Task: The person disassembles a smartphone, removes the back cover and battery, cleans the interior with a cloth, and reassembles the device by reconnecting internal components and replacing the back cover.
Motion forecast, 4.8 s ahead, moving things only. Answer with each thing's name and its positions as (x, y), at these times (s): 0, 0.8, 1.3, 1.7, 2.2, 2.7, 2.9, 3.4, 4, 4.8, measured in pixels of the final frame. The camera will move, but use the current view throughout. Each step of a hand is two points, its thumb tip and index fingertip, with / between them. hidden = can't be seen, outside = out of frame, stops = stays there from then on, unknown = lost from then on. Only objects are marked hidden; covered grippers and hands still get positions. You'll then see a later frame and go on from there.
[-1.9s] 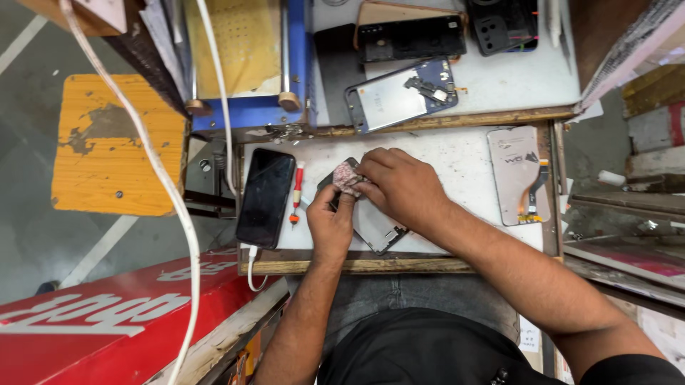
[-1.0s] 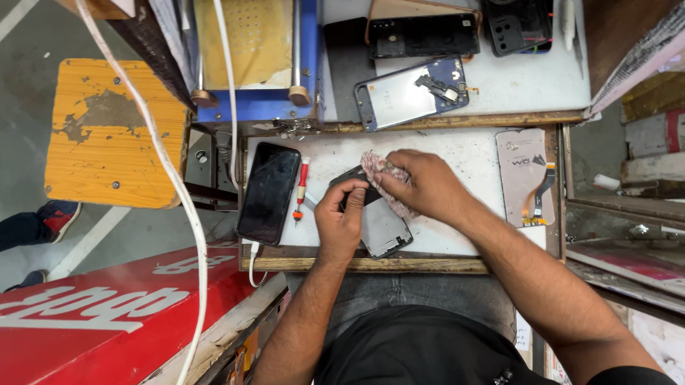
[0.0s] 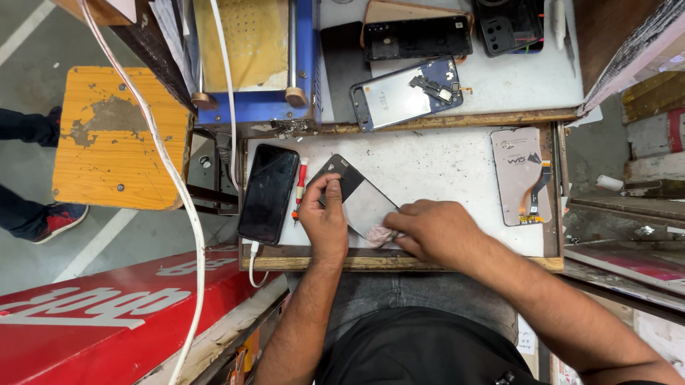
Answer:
pink patterned cleaning cloth: (381, 234) (404, 159) (488, 148) stops
black and silver smartphone chassis: (360, 200) (365, 203) (385, 186) (403, 174) (411, 172) (412, 173) (410, 173) (411, 175) (405, 157) (368, 166)
left hand: (335, 181)/(338, 176) (348, 181)/(350, 176) (376, 163)/(377, 158) (385, 151)/(381, 145) (399, 133)/(396, 127) (402, 134)/(399, 128) (401, 133)/(397, 128) (401, 136)/(397, 135) (383, 154)/(379, 153) (414, 153)/(411, 150)
right hand: (398, 234)/(390, 208) (406, 173)/(402, 134) (396, 150)/(386, 147) (404, 144)/(395, 126) (408, 143)/(399, 129) (409, 142)/(399, 129) (408, 142)/(398, 129) (408, 145)/(398, 130) (419, 137)/(415, 122) (416, 163)/(404, 148)

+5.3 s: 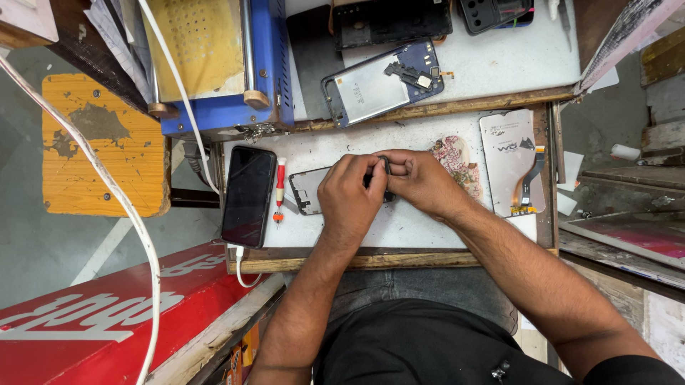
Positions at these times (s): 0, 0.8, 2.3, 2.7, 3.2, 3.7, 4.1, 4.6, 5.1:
left hand: (381, 162)/(374, 163) (377, 167)/(371, 170) (379, 169)/(375, 169) (384, 167)/(378, 161) (382, 172)/(381, 164) (380, 171)/(377, 167) (368, 176)/(366, 170) (348, 186)/(347, 177) (370, 180)/(367, 172)

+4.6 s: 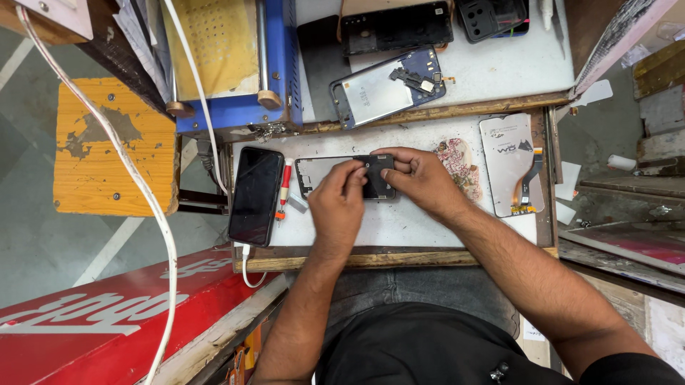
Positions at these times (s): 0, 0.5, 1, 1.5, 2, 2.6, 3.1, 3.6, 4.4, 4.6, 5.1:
pink patterned cleaning cloth: (457, 166) (457, 166) (457, 166) (457, 166) (457, 166) (457, 166) (457, 166) (457, 166) (457, 166) (457, 166) (405, 155)
black and silver smartphone chassis: (342, 175) (338, 177) (338, 177) (336, 176) (347, 175) (343, 181) (343, 180) (336, 178) (354, 191) (372, 190) (524, 146)
left hand: (361, 170)/(361, 161) (383, 164)/(380, 157) (389, 165)/(386, 162) (386, 159)/(383, 158) (359, 161)/(358, 162) (301, 164)/(301, 165) (297, 164)/(297, 164) (388, 163)/(387, 162) (267, 137)/(254, 141) (316, 140)/(310, 138) (435, 189)/(426, 177)
right hand: (384, 174)/(374, 156) (386, 175)/(377, 156) (385, 175)/(375, 155) (386, 177)/(377, 156) (385, 177)/(375, 157) (383, 182)/(374, 160) (383, 181)/(375, 159) (385, 181)/(374, 161) (387, 183)/(374, 157) (404, 169)/(396, 148) (577, 126)/(594, 95)

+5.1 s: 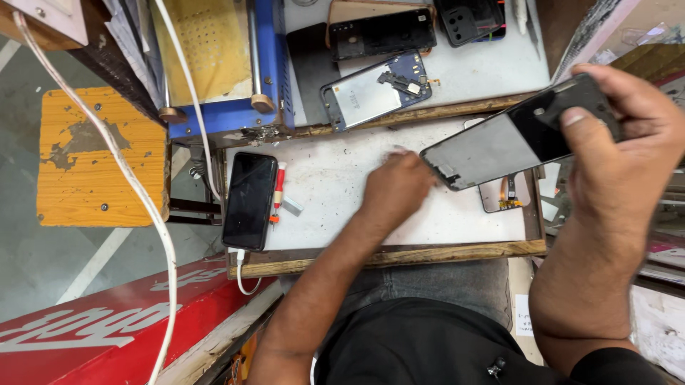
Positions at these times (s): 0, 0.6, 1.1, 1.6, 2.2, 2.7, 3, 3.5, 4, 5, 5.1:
pink patterned cleaning cloth: (401, 153) (362, 147) (397, 146) (413, 156) (341, 138) (321, 133) (381, 150) (343, 172) (410, 190) (341, 176) (341, 169)
black and silver smartphone chassis: (519, 134) (393, 151) (421, 133) (403, 145) (384, 158) (385, 157) (398, 142) (397, 149) (418, 131) (419, 142) (417, 142)
left hand: (433, 183)/(424, 172) (364, 160)/(364, 147) (374, 154)/(381, 135) (389, 159)/(407, 140) (342, 143)/(344, 127) (311, 144)/(315, 118) (356, 159)/(364, 136) (334, 185)/(331, 164) (396, 208)/(411, 190) (326, 191)/(330, 168) (342, 186)/(340, 168)
right hand: (567, 113)/(579, 83) (392, 140)/(387, 119) (387, 144)/(389, 111) (406, 126)/(397, 111) (385, 150)/(387, 133) (385, 146)/(387, 130) (392, 142)/(388, 117) (404, 126)/(406, 113) (438, 101)/(432, 94) (467, 80)/(412, 84) (463, 79)/(418, 85)

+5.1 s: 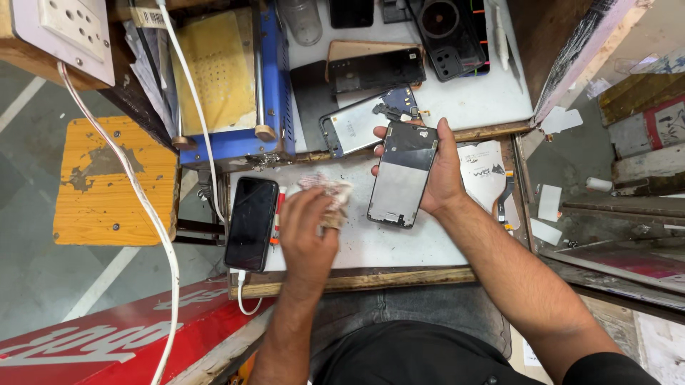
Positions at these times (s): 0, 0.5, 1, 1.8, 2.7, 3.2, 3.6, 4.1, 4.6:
pink patterned cleaning cloth: (329, 201) (375, 231) (379, 161) (370, 163) (369, 178) (357, 178) (362, 163) (409, 239) (315, 52)
black and silver smartphone chassis: (402, 174) (397, 177) (398, 186) (392, 187) (385, 188) (388, 188) (384, 197) (379, 185) (389, 182)
left hand: (332, 215)/(329, 199) (362, 233)/(371, 212) (361, 158)/(366, 136) (366, 167)/(355, 152) (360, 167)/(354, 165) (343, 169)/(340, 166) (352, 161)/(344, 155) (386, 236)/(403, 231) (377, 190)/(350, 149)
right hand: (443, 118)/(402, 124) (436, 120)/(389, 127) (418, 148)/(388, 154) (412, 148)/(383, 154) (407, 150)/(381, 154) (411, 137)/(381, 153) (400, 136)/(369, 156) (397, 133)/(364, 159) (421, 124)/(383, 136)

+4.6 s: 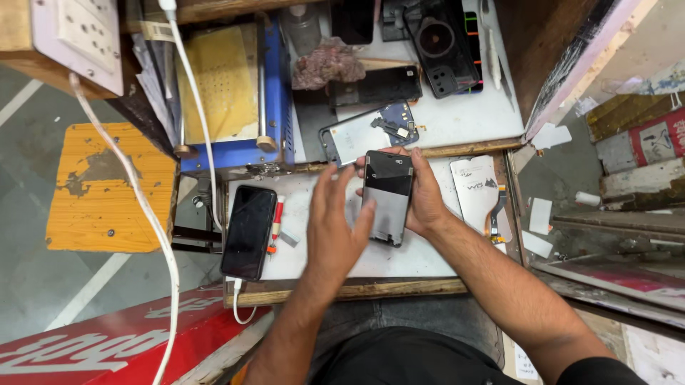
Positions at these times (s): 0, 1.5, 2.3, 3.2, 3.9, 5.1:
black and silver smartphone chassis: (386, 198) (359, 211) (366, 196) (363, 216) (367, 222) (357, 233)
replacement screen with flex cable: (479, 199) (479, 199) (479, 199) (479, 199) (479, 199) (354, 231)
left hand: (375, 206)/(351, 166) (341, 190)/(344, 188) (329, 215)/(335, 194) (377, 244)/(378, 213) (370, 240)/(364, 221) (367, 279)/(340, 221)
right hand: (418, 144)/(382, 154) (364, 193)/(365, 161) (383, 176)/(389, 143) (408, 198)/(392, 171) (497, 228)/(518, 193) (378, 289)/(403, 215)

